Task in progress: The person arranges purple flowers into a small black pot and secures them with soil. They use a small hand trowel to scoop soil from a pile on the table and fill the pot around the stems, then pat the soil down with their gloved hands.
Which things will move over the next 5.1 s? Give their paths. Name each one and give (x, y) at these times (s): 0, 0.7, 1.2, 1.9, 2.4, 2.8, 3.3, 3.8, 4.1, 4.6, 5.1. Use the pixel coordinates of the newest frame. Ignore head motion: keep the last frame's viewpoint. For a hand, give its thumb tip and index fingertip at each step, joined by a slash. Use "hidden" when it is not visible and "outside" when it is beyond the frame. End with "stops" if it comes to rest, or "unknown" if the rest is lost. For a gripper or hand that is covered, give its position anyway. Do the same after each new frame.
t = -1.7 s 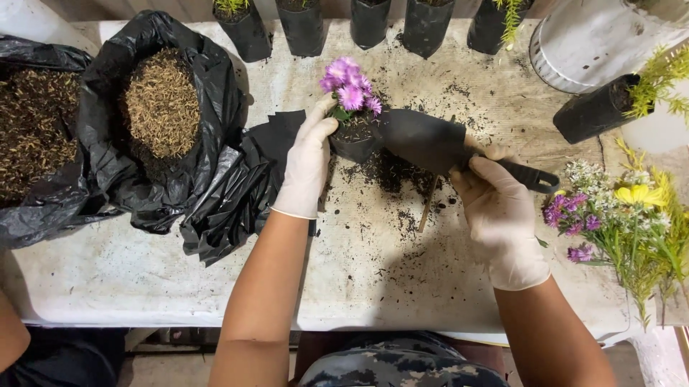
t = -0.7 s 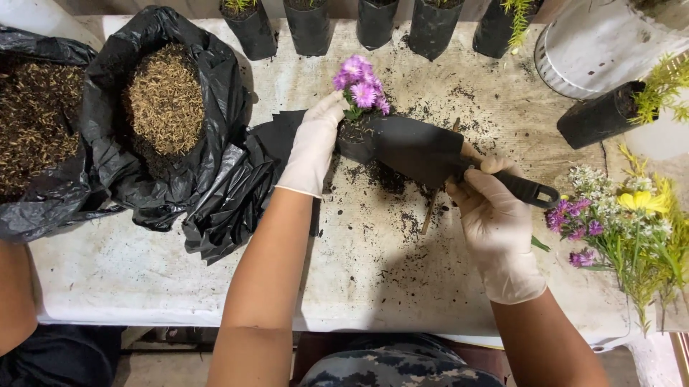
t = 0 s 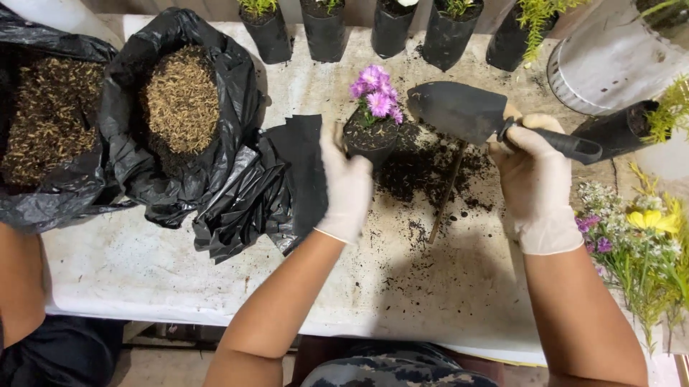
small black pot with purple flowers: (372, 131) (370, 123) (371, 123) (377, 119) (374, 117) (374, 121) stops
black hand trowel: (493, 121) (486, 125) (485, 131) (493, 120) (491, 125) (479, 134) (473, 120) (484, 168) (473, 173) (477, 163) (479, 147)
left hand: (367, 164)/(325, 113) (385, 159)/(366, 98) (398, 150)/(351, 112) (391, 154)/(368, 89) (391, 147)/(366, 91) (375, 152)/(361, 89) (365, 106)/(372, 84) (350, 154)/(354, 99) (366, 150)/(351, 94) (383, 123)/(351, 93) (358, 125)/(357, 90)
right hand: (509, 133)/(528, 129) (503, 136)/(523, 134) (492, 140)/(507, 136) (504, 133)/(523, 131) (498, 139)/(521, 141) (483, 144)/(507, 148) (476, 123)/(500, 127) (502, 180)/(522, 181) (489, 184)/(510, 182) (495, 176)/(515, 173) (493, 158)/(511, 158)

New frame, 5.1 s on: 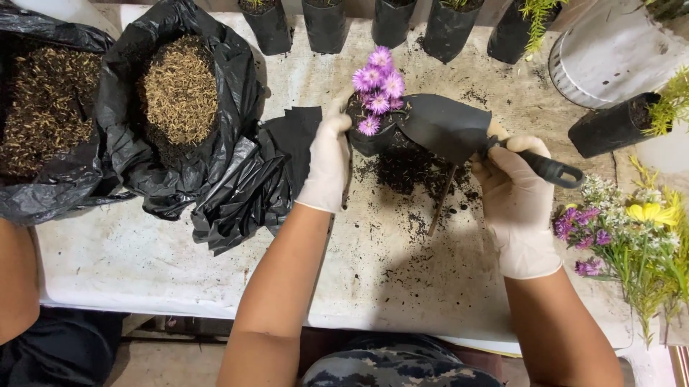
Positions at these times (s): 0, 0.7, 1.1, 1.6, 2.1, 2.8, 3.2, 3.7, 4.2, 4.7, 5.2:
black hand trowel: (480, 139) (470, 120) (509, 129) (498, 172) (505, 92) (498, 71) (483, 120) (495, 84) (486, 97) (503, 177) (469, 170)
left hand: (358, 116)/(358, 81) (382, 90)/(380, 83) (345, 118)/(360, 82) (395, 138)/(352, 97) (394, 144)/(382, 89) (390, 145)/(364, 88) (392, 149)/(363, 100) (401, 141)/(359, 82) (399, 139)/(364, 84) (400, 149)/(368, 94) (389, 161)/(370, 110)
right hand: (493, 150)/(511, 150) (481, 126)/(499, 129) (514, 143)/(534, 140) (511, 179)/(533, 173) (526, 101)/(544, 93) (512, 84)/(534, 77) (487, 128)/(505, 122) (503, 95)/(527, 83) (499, 107)/(521, 94) (493, 201)/(494, 216) (453, 205)/(454, 196)

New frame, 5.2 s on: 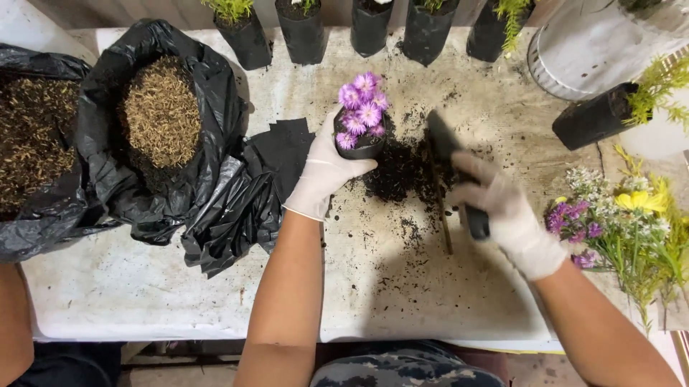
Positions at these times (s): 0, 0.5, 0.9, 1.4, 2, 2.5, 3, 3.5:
small black pot with purple flowers: (361, 127) (363, 127) (368, 130) (419, 115) (546, 80) (543, 65) (536, 60) (532, 67)
black hand trowel: (458, 172) (462, 199) (463, 208) stops
left hand: (377, 168)/(355, 119) (385, 173)/(361, 129) (392, 172)/(364, 128) (443, 156)/(415, 103) (564, 118)/(539, 73) (551, 108)/(534, 59) (542, 101)/(521, 51) (538, 108)/(511, 41)
right hand: (445, 208)/(445, 198) (475, 217)/(443, 220) (402, 183)/(395, 137) (432, 171)/(449, 118) (520, 150)/(558, 105) (520, 146)/(545, 105) (522, 143)/(547, 106) (535, 143)/(569, 102)

